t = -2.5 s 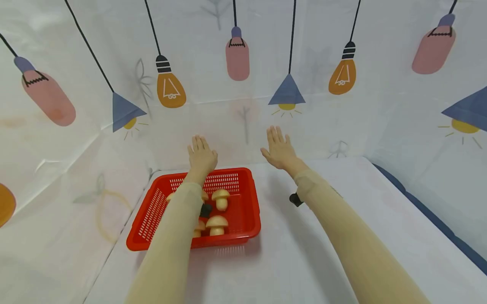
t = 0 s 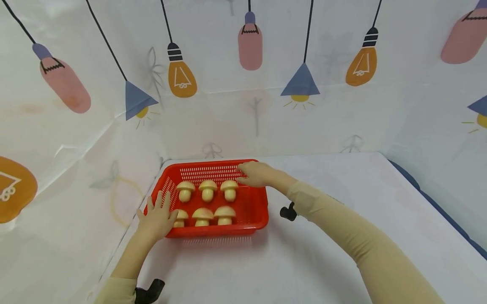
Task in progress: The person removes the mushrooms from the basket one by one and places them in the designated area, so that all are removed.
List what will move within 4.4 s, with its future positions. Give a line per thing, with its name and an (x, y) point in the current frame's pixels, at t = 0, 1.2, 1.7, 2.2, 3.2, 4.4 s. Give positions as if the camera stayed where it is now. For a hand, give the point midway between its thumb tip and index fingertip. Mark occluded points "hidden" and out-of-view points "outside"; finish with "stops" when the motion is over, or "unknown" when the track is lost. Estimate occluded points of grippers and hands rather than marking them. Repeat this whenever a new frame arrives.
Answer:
cream toy mushroom: (229, 189) (229, 189) (229, 189) (229, 189) (227, 188) (269, 162)
left hand: (170, 204) (139, 215) stops
right hand: (237, 177) (220, 174) (220, 174) (223, 184) (220, 184) (269, 159)

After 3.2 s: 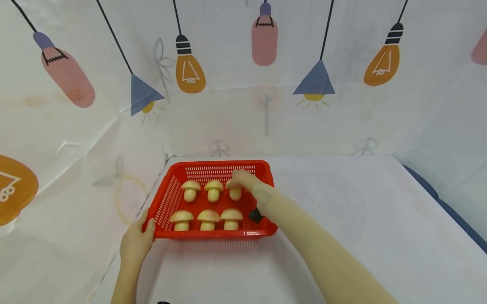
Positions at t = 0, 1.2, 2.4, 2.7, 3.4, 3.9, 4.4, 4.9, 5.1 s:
cream toy mushroom: (235, 190) (283, 166) (308, 203) stops
right hand: (228, 186) (281, 161) (303, 199) (300, 197) (300, 194) (299, 182) (281, 166) (254, 163) (241, 164)

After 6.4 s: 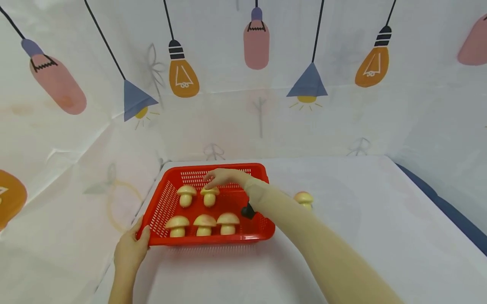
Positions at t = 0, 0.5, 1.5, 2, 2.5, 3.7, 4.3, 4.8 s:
cream toy mushroom: (209, 195) (207, 196) (209, 201) (209, 201) (211, 194) (252, 174) (287, 190) (300, 220)
right hand: (203, 186) (200, 195) (206, 199) (206, 201) (209, 193) (250, 173) (288, 188) (302, 221)

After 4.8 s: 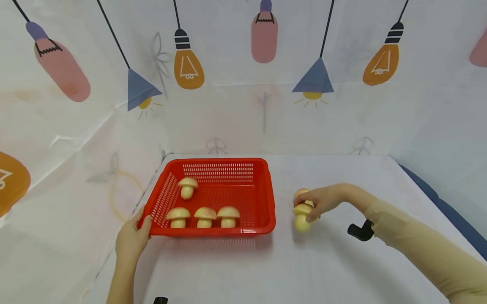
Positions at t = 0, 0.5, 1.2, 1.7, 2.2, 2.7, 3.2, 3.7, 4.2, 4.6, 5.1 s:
cream toy mushroom: (303, 217) (310, 231) stops
right hand: (305, 217) (311, 232) (308, 232) (306, 229) (295, 209) (283, 189) (263, 173) (239, 172) (215, 174) (201, 173) (190, 182)

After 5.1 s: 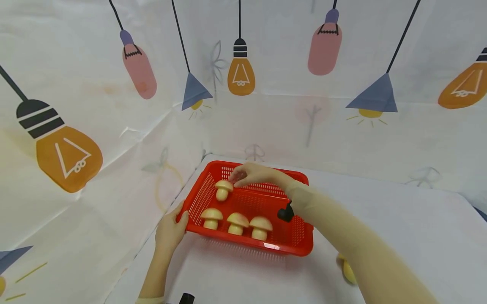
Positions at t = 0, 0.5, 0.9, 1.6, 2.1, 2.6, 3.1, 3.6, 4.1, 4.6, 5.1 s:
cream toy mushroom: (223, 189) (223, 189) (221, 191) (223, 193) (231, 188) (245, 187) (256, 189) (275, 197) (297, 201) (339, 209) (377, 225)
right hand: (232, 186) (219, 187) (217, 190) (224, 193) (231, 191) (244, 189) (256, 193) (274, 200) (297, 204) (340, 212) (382, 226)

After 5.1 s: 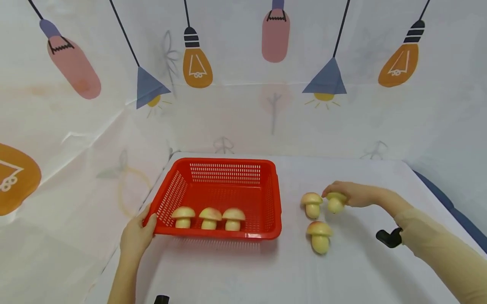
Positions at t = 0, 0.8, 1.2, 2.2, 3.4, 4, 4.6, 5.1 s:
cream toy mushroom: (336, 201) (343, 207) (344, 210) (345, 209) (345, 209) hidden hidden hidden
right hand: (340, 201) (345, 208) (346, 211) (344, 206) (300, 190) (254, 192) (231, 193) (222, 198)

